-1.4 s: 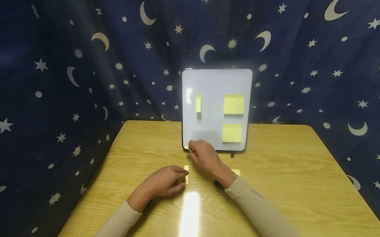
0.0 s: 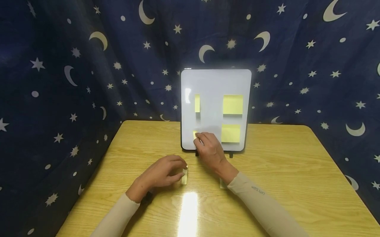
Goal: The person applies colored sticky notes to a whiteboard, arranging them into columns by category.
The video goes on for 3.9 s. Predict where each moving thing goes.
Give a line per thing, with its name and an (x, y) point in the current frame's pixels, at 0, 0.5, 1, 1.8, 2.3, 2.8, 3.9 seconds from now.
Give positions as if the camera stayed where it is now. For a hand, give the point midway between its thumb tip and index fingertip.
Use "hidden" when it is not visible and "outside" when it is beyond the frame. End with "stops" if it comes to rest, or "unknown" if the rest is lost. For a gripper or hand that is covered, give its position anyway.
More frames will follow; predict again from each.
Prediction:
left hand: (186, 172) (183, 154) (180, 141) (183, 137) stops

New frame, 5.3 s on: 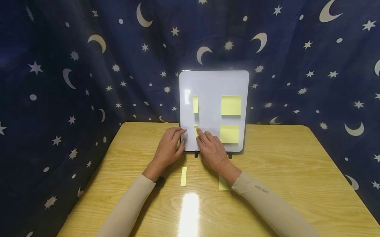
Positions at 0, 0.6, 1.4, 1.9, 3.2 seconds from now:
left hand: (185, 136) (193, 137) (196, 136) (195, 135) (190, 137)

